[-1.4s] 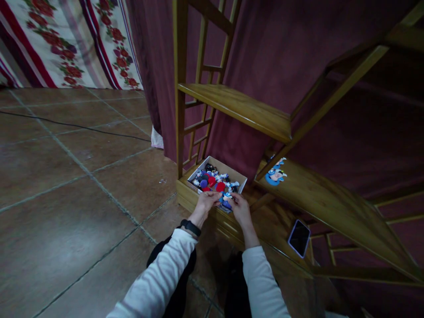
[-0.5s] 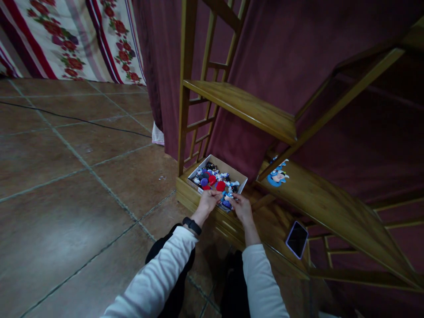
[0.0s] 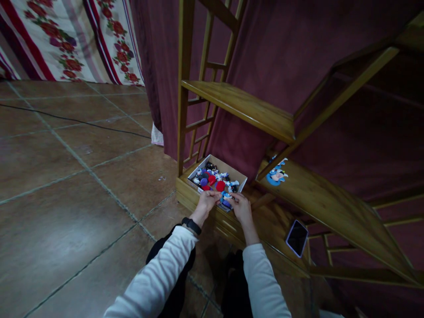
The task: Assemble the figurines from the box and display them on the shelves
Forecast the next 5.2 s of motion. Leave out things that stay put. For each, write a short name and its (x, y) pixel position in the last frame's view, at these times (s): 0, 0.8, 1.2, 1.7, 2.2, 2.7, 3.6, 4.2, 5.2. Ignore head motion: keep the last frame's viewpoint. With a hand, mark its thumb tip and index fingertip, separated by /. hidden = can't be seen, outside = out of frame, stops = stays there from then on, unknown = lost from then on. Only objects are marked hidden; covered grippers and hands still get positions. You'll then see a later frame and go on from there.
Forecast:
small figurine with blue base: (226, 197) (225, 199) (227, 203) (227, 212) (235, 238) (232, 236) (234, 235) (233, 237) (233, 239)
left hand: (225, 194)/(224, 195) (225, 197)/(223, 197) (226, 199)/(224, 201) (224, 212)/(221, 207) (236, 241)/(232, 236) (234, 240)/(228, 237) (232, 236)/(230, 234) (235, 239)/(231, 235) (236, 240)/(231, 233)
right hand: (229, 198)/(227, 194) (229, 199)/(227, 195) (229, 204)/(225, 199) (236, 226)/(234, 217) (239, 242)/(235, 235) (235, 241)/(233, 237) (240, 240)/(237, 236) (240, 239)/(236, 234) (237, 243)/(237, 237)

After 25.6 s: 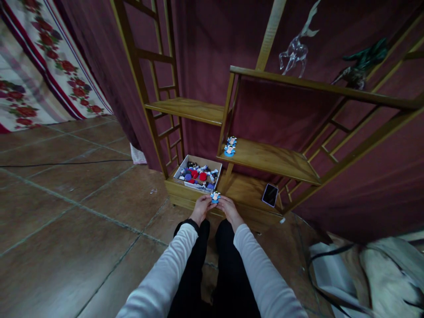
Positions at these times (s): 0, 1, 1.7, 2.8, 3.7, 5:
right hand: (218, 199)/(217, 197) (218, 199)/(216, 197) (217, 200)/(216, 198) (216, 200)/(216, 199) (240, 197)/(239, 192) unknown

